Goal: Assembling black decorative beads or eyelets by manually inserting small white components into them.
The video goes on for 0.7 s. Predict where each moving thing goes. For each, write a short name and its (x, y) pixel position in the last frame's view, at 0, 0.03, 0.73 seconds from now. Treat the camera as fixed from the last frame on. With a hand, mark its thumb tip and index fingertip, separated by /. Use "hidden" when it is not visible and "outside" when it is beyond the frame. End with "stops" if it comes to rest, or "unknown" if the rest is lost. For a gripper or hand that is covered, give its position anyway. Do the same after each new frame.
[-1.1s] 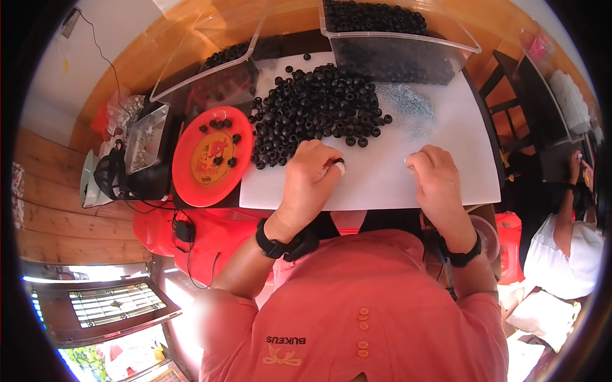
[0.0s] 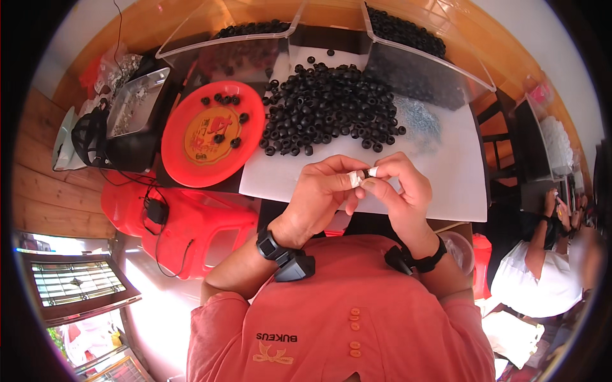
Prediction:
black bead: (365, 176) (365, 175) (352, 173)
left hand: (355, 170)/(365, 167) (354, 170)/(364, 166) (339, 170)/(353, 165)
right hand: (368, 180)/(375, 176) (368, 179)/(375, 175) (378, 133)/(376, 127)

